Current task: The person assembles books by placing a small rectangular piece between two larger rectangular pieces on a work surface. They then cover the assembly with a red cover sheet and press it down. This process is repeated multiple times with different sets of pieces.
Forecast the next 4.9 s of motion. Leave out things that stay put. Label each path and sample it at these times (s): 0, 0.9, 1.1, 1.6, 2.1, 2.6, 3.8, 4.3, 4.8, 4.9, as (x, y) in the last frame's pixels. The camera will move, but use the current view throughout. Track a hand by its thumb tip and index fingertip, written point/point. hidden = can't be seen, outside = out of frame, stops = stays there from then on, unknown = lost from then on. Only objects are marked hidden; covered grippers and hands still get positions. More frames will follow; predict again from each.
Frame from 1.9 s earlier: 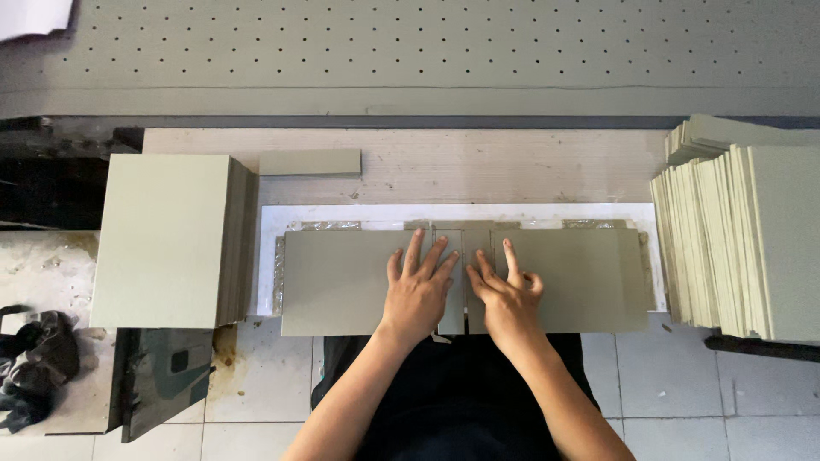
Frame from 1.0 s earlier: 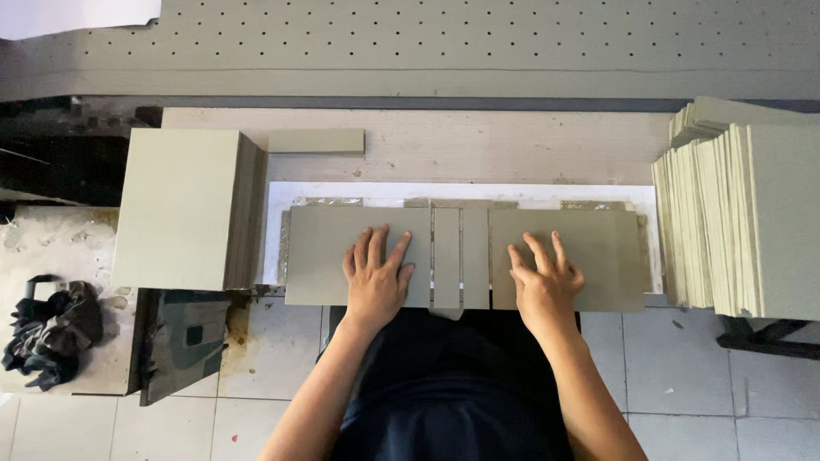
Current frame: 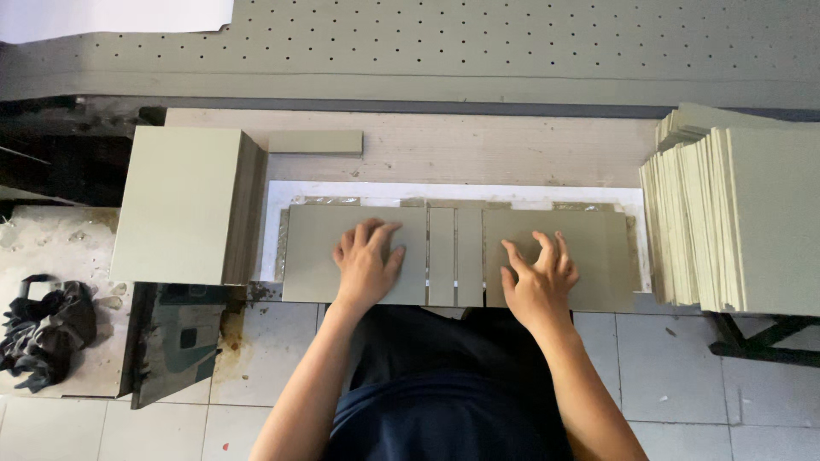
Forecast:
red cover sheet with white back: (113, 17) (113, 17) (113, 17) (113, 17) (113, 17) (113, 17) hidden outside (555, 192) (491, 237)
left hand: (401, 252)/(394, 225) (391, 245)/(346, 211) (391, 247)/(343, 212) (391, 246)/(344, 211) (390, 244)/(339, 207) (390, 243)/(338, 205) (351, 239)/(314, 205) (429, 135)/(411, 132) (254, 188)/(243, 188) (214, 210)/(209, 200)
right hand: (506, 273)/(506, 251) (511, 251)/(551, 224) (511, 251)/(553, 224) (520, 254)/(557, 228) (445, 143)/(441, 116) (395, 39)/(380, 2) unknown

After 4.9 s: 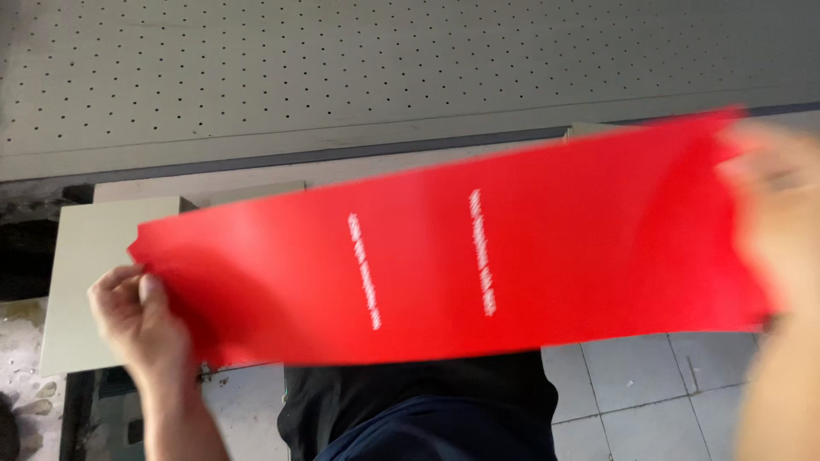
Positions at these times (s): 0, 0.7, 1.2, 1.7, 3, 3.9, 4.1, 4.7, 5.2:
red cover sheet with white back: (429, 260) (406, 298) (406, 295) (406, 295) (413, 287) (413, 287) (407, 283) stops
left hand: (149, 280)/(143, 270) (215, 312)/(231, 275) (219, 296)/(233, 269) (221, 296)/(235, 273) (223, 309)/(238, 272) (228, 303)/(241, 271) (231, 297)/(239, 271) (335, 261)/(310, 230) (310, 267)/(241, 240)
right hand: (701, 173)/(692, 144) (571, 249)/(550, 223) (566, 247)/(548, 223) (566, 248)/(548, 224) (579, 242)/(567, 229) (569, 237)/(567, 233) (558, 220)/(557, 219) (427, 260)/(431, 223) (508, 242)/(537, 217)

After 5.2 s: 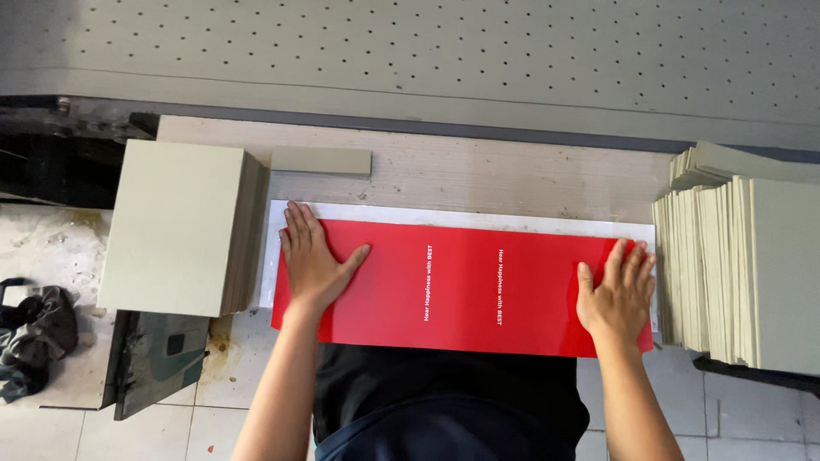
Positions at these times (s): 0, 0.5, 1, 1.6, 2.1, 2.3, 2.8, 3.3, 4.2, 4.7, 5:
red cover sheet with white back: (463, 288) (462, 287) (467, 297) (474, 295) (474, 294) (476, 298) (474, 305) (488, 289) (682, 99) stops
large grey cardboard panel: (173, 227) (173, 227) (173, 227) (173, 227) (173, 227) (173, 227) (173, 227) (173, 227) (172, 230) (141, 193) (251, 232)
large grey cardboard panel: (788, 274) (788, 274) (788, 274) (788, 274) (788, 274) (788, 274) (788, 274) (788, 274) (803, 275) outside outside
large grey cardboard panel: hidden hidden hidden hidden hidden hidden hidden hidden hidden (767, 265) (819, 296)
left hand: (367, 247)/(302, 204) (460, 268)/(457, 228) (441, 289)/(424, 242) (467, 300)/(465, 257) (462, 301)/(456, 255) (400, 297)/(384, 249) (357, 355)/(354, 303) (293, 286)/(287, 280) (255, 232)/(183, 192) (131, 245)/(128, 195) (240, 297)/(263, 264)
right hand: (583, 265)/(623, 243) (474, 264)/(497, 231) (482, 310)/(502, 272) (474, 264)/(494, 232) (481, 303)/(500, 267) (528, 304)/(555, 272) (548, 357)/(557, 316) (632, 288)/(637, 296) (721, 265)/(792, 253) (787, 291)/(810, 266) outside

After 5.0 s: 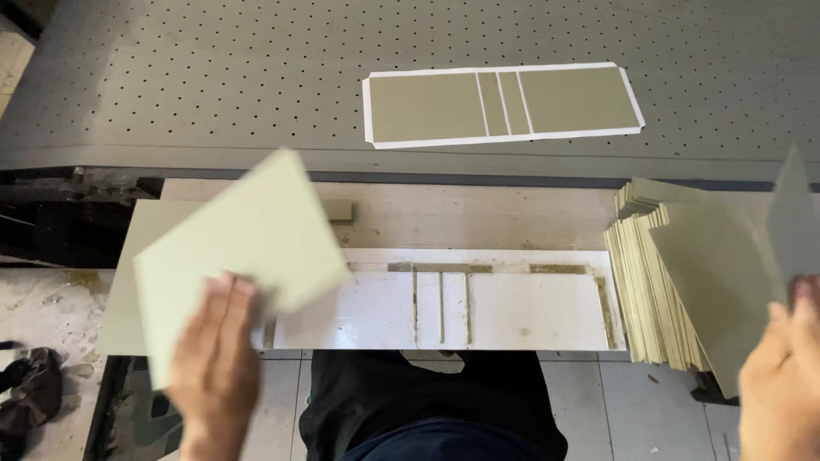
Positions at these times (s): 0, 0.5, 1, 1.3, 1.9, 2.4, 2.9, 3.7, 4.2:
large grey cardboard panel: (237, 262) (342, 321) stops
large grey cardboard panel: (794, 237) (541, 335) (533, 320) stops
narrow grey cardboard strip: (333, 210) (333, 210) (333, 210) (333, 210) (299, 211) (289, 205) (456, 332) (454, 321) (451, 322)
large grey cardboard panel: (724, 288) (690, 294) stops
left hand: (225, 318)/(247, 287) (335, 364)/(358, 343) (320, 362)/(354, 343) (321, 361)/(354, 339) (317, 401)/(306, 368) (295, 402)/(301, 380) (411, 347)/(427, 331) (445, 320)/(454, 296) (389, 251)/(404, 240)
right hand: (776, 310)/(788, 287) (536, 366)/(521, 364) (527, 350)/(514, 350) (529, 349)/(513, 343) (353, 241)/(341, 224) (357, 202)/(349, 199) (474, 365)/(471, 350) (458, 354)/(455, 343) (455, 355)/(469, 317)

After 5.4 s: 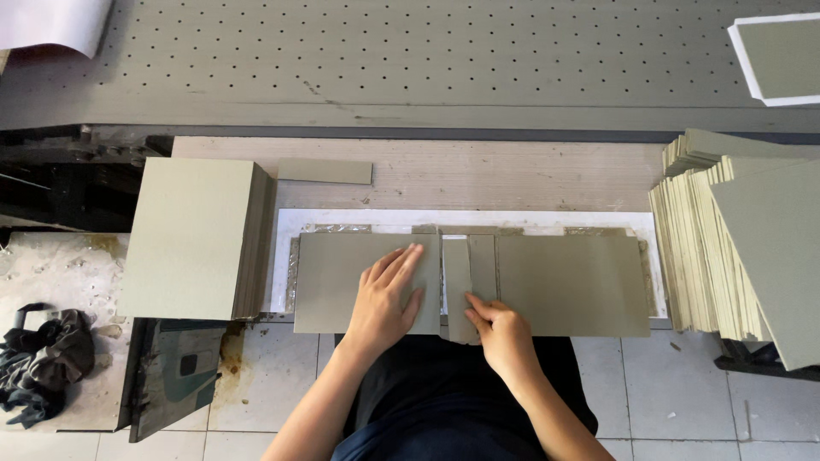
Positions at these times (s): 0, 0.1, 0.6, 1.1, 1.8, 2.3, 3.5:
large grey cardboard panel: (571, 286) (571, 286) (571, 286) (571, 286) (572, 285) (571, 286) (578, 270)
red cover sheet with white back: (51, 26) (51, 26) (51, 26) (51, 26) (51, 26) (51, 26) outside
left hand: (420, 291)/(421, 250) (425, 285)/(437, 260) (454, 284)/(458, 261) (458, 285)/(461, 257) (422, 284)/(418, 256) (399, 268)/(387, 235) (370, 249)/(356, 260)
right hand: (468, 314)/(468, 294) (466, 308)/(466, 293) (465, 303)/(461, 294) (489, 285)/(477, 260) (520, 295)/(518, 260) (502, 274)/(517, 252) (336, 48)/(309, 13)

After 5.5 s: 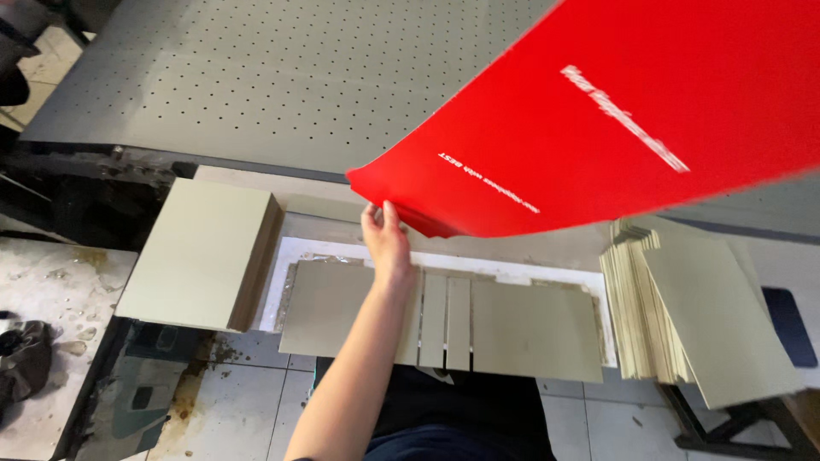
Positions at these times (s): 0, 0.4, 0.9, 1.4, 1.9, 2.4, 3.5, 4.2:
red cover sheet with white back: (589, 141) (490, 285) (451, 329) (453, 320) (454, 318) (452, 314) (419, 291) (419, 291)
left hand: (389, 199)/(378, 197) (208, 265)/(175, 257) (269, 304)/(289, 275) (277, 296)/(295, 272) stops

